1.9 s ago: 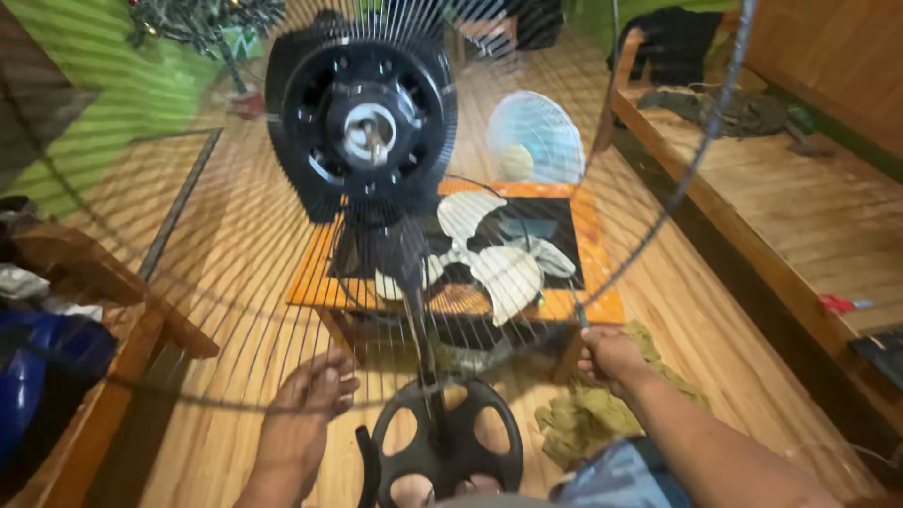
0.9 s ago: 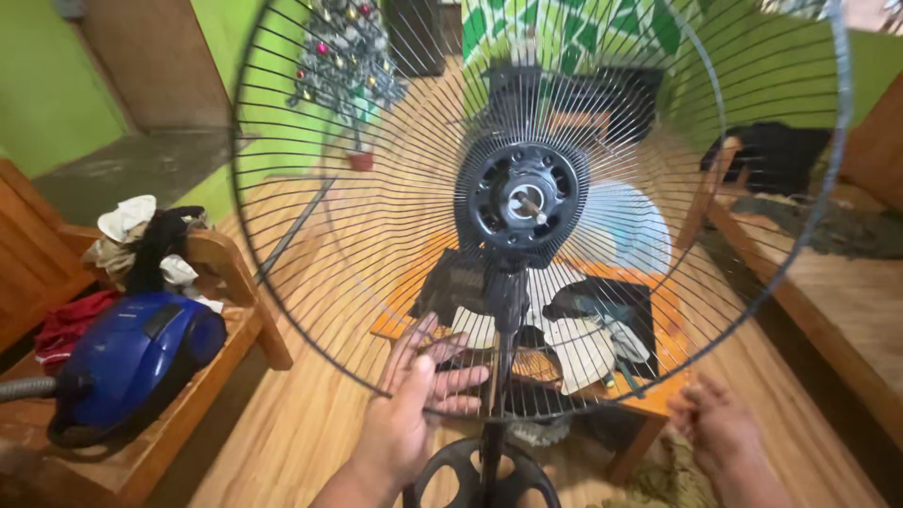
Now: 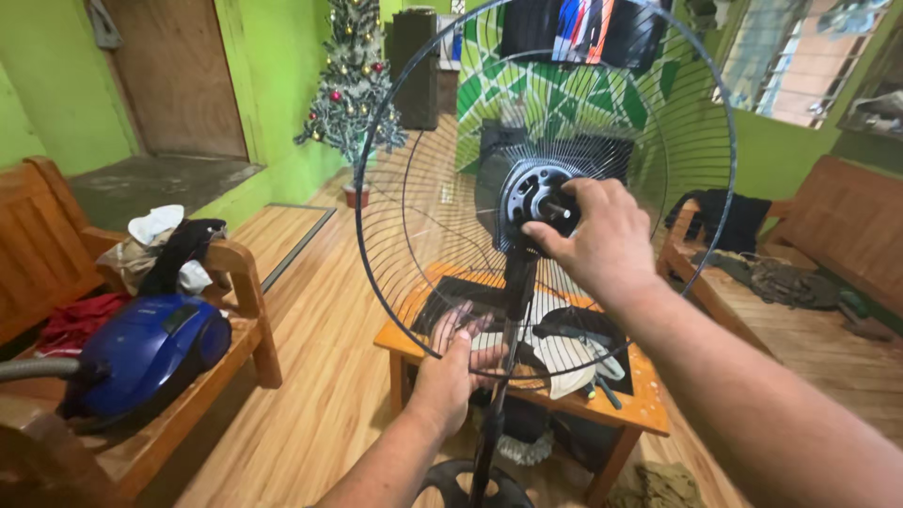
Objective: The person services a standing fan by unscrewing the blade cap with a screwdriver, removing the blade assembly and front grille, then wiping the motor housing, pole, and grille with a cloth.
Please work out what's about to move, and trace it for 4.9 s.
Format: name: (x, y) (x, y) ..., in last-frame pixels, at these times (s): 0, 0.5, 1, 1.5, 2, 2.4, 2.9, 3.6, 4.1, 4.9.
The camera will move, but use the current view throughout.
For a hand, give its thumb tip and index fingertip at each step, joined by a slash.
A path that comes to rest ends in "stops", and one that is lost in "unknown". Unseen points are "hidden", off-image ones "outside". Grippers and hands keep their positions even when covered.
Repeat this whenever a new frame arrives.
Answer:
black plastic lock nut: (560, 209) (550, 203) (551, 199) (544, 199) (549, 202) (550, 202) (554, 201) (538, 194) (550, 201) (546, 196)
right hand: (531, 231)/(570, 189) (528, 226)/(562, 190) (518, 227)/(561, 187) (520, 228)/(564, 195) (528, 226)/(563, 191) (542, 233)/(547, 183) (532, 225)/(564, 174) (532, 224)/(543, 180) (540, 213)/(577, 182) (524, 213)/(567, 176)

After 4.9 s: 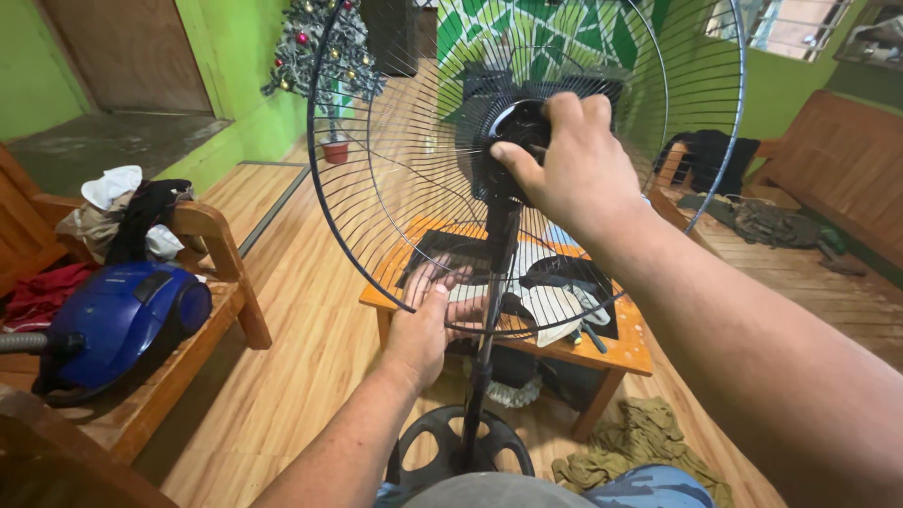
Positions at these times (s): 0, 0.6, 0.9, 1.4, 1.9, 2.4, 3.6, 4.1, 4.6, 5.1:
black plastic lock nut: (529, 137) (523, 138) (522, 139) (534, 134) (525, 136) (521, 134) (523, 138) (521, 138) (519, 134) (583, 427)
left hand: (438, 281)/(445, 259) (438, 283)/(446, 258) (437, 281)/(445, 256) (442, 281)/(451, 259) (444, 281)/(451, 258) (440, 284)/(447, 258) (439, 284)/(445, 260) (440, 285)/(448, 261) (435, 283)/(441, 262) (440, 305)/(441, 273)
right hand: (506, 157)/(552, 114) (512, 172)/(523, 132) (518, 168)/(529, 124) (514, 163)/(552, 112) (524, 168)/(527, 120) (526, 183)/(505, 148) (515, 188)/(511, 133) (535, 185)/(510, 171) (536, 167)/(509, 146) (595, 418)/(572, 397)

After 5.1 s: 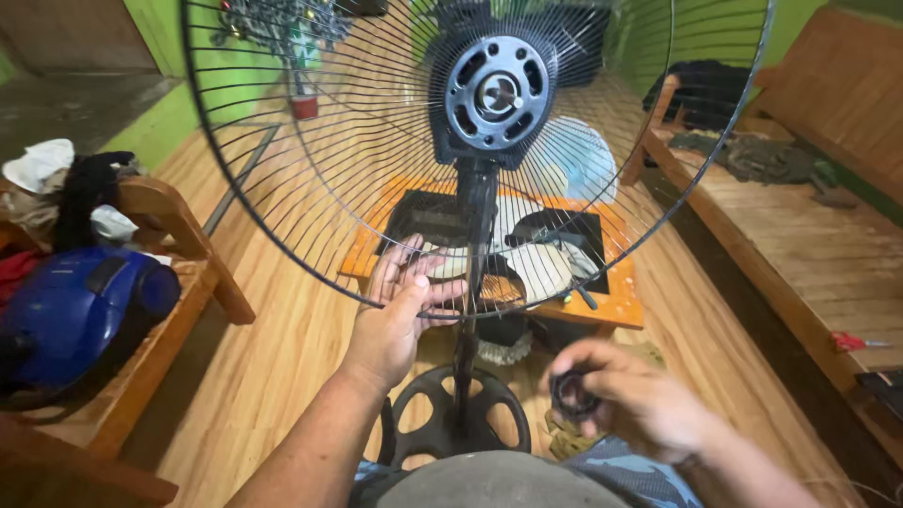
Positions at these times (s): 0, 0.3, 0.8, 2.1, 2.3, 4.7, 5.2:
black wire rear fan grille: (497, 102) (495, 106) (502, 117) (504, 99) (588, 134) (637, 288) (601, 250)
black plastic lock nut: (574, 394) (555, 345) (502, 297) hidden hidden hidden hidden
left hand: (417, 277)/(417, 241) (430, 299)/(428, 257) (431, 309)/(434, 268) (388, 272)/(386, 226) (416, 288)/(418, 231) outside (405, 387)/(415, 362)
right hand: (587, 385)/(562, 364) (546, 330)/(537, 321) (487, 274)/(478, 271) (636, 253)/(628, 222) (659, 267)/(645, 232) (655, 376)/(642, 377) (611, 328)/(606, 329)

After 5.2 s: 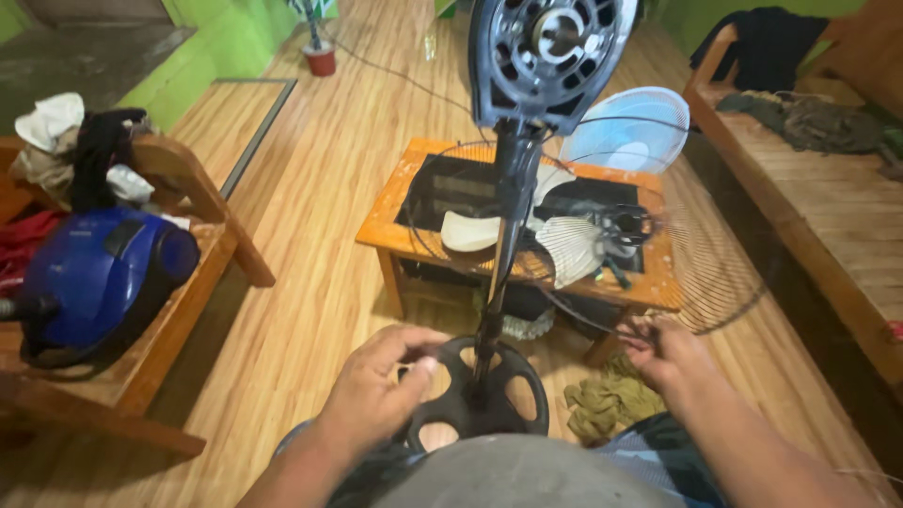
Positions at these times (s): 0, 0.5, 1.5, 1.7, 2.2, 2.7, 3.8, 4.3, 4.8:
black wire rear fan grille: (642, 226) (544, 210) (631, 211) (663, 228) (628, 225) (514, 201) (509, 209) stops
black standing fan body with motor and pole: (516, 167) (516, 167) (516, 167) (516, 167) (522, 179) (490, 184) (465, 218) (462, 224) (480, 212)
pale grey-green wiping cloth: (618, 243) (618, 243) (618, 243) (618, 243) (618, 243) (618, 243) (594, 232) (621, 224) (680, 266)
left hand: (426, 368)/(437, 342) (394, 388)/(394, 368) (395, 372)/(396, 356) (435, 315)/(430, 281) (491, 164)/(433, 82) (493, 200)/(489, 182) (459, 251)/(453, 218) (459, 254)/(446, 222) (494, 224)/(495, 206)
right hand: (643, 309)/(638, 309) (573, 275)/(567, 279) (639, 310)/(630, 303) (661, 332)/(649, 328) (651, 320)/(644, 308) (541, 239)/(535, 241) (586, 251)/(609, 222) (616, 216)/(607, 231) (666, 273)/(666, 259)

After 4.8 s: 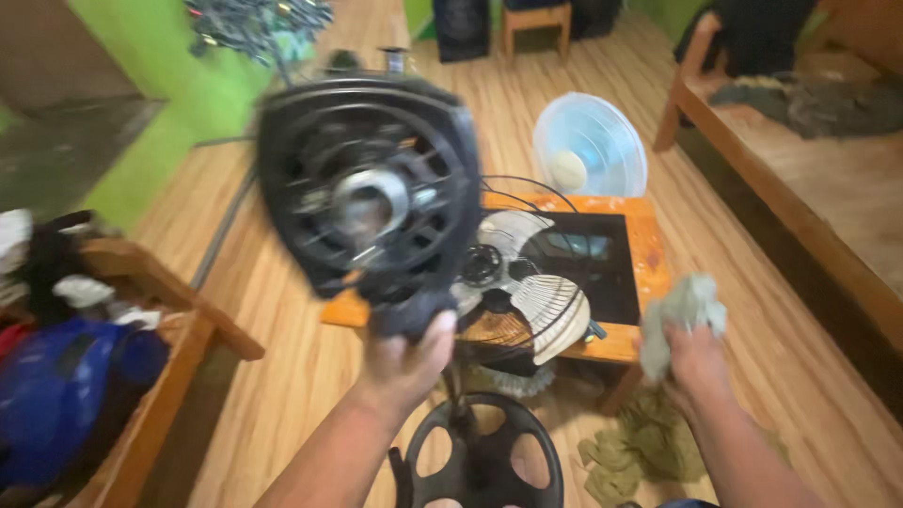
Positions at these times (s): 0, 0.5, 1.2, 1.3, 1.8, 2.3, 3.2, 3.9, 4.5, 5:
black standing fan body with motor and pole: (416, 325) (441, 248) (442, 254) (443, 252) (452, 253) (436, 257) (406, 262) (407, 270) (420, 272) (424, 280)
pale grey-green wiping cloth: (681, 317) (727, 410) (494, 107) (480, 114) (568, 136) (523, 316) (474, 377) (434, 395) (545, 386) (550, 369)
black power cord: hidden hidden hidden hidden hidden hidden (452, 377) (452, 377) (452, 377) (448, 414)
left hand: (449, 315)/(445, 297) (476, 236)/(455, 220) (477, 239)/(449, 214) (475, 238)/(451, 216) (478, 248)/(466, 234) (474, 259)/(454, 233) (450, 263)/(442, 214) (447, 280)/(448, 239) (450, 305)/(387, 249) (440, 419)/(444, 426)
right hand: (668, 319)/(667, 300) (720, 398)/(698, 352) (498, 157)/(526, 36) (481, 163)/(494, 67) (551, 183)/(574, 82) (542, 281)/(521, 252) (482, 328)/(455, 318) (427, 388)/(428, 351) (550, 320)/(518, 318) (609, 313)/(549, 306)

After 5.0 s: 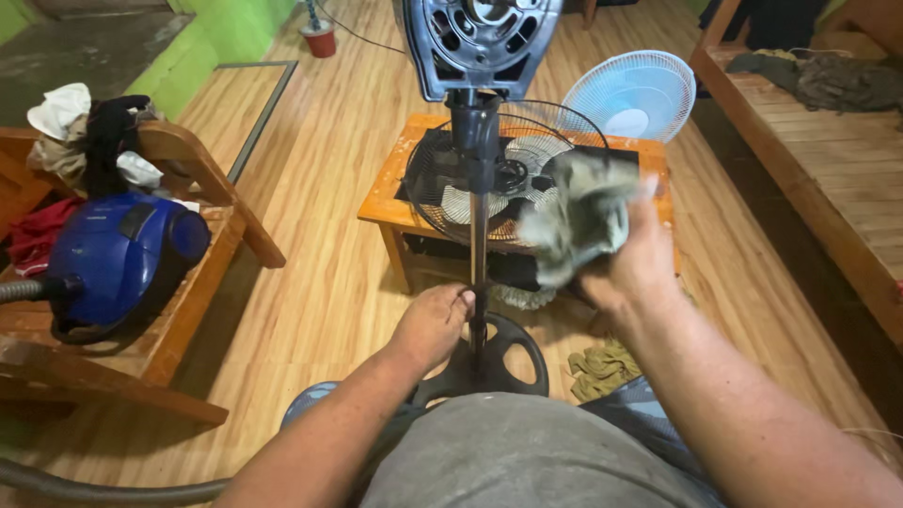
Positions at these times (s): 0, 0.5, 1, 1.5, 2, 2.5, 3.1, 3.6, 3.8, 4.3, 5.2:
black standing fan body with motor and pole: (477, 148) (501, 138) (512, 140) (520, 123) (526, 131) (531, 123) (533, 119) (535, 122) (526, 112) (516, 157) (496, 147)
pale grey-green wiping cloth: (578, 214) (496, 269) (464, 216) (472, 211) (473, 213) (477, 206) (475, 213) (468, 222) (461, 211) (467, 238) (568, 241)
black power cord: (470, 294) (594, 281) (531, 262) (385, 205) (182, 206) (299, 318) (302, 330) (376, 301) (359, 309) (103, 358) (619, 348)
left hand: (466, 290)/(467, 301) (502, 303)/(509, 294) (458, 260)/(463, 268) (294, 142)/(290, 133) (104, 220)/(89, 205) (318, 321)/(321, 321) (283, 300)/(310, 313) (315, 196)/(359, 225) (326, 185)/(361, 207) outside (477, 427)/(475, 382)
right hand: (628, 182)/(579, 176) (493, 291)/(486, 270) (457, 203)/(463, 204) (470, 188)/(466, 189) (472, 190)/(475, 184) (479, 185)/(489, 186) (476, 203)/(474, 200) (467, 208)/(468, 206) (459, 200)/(462, 199) (459, 227)/(462, 221) (580, 215)/(557, 211)

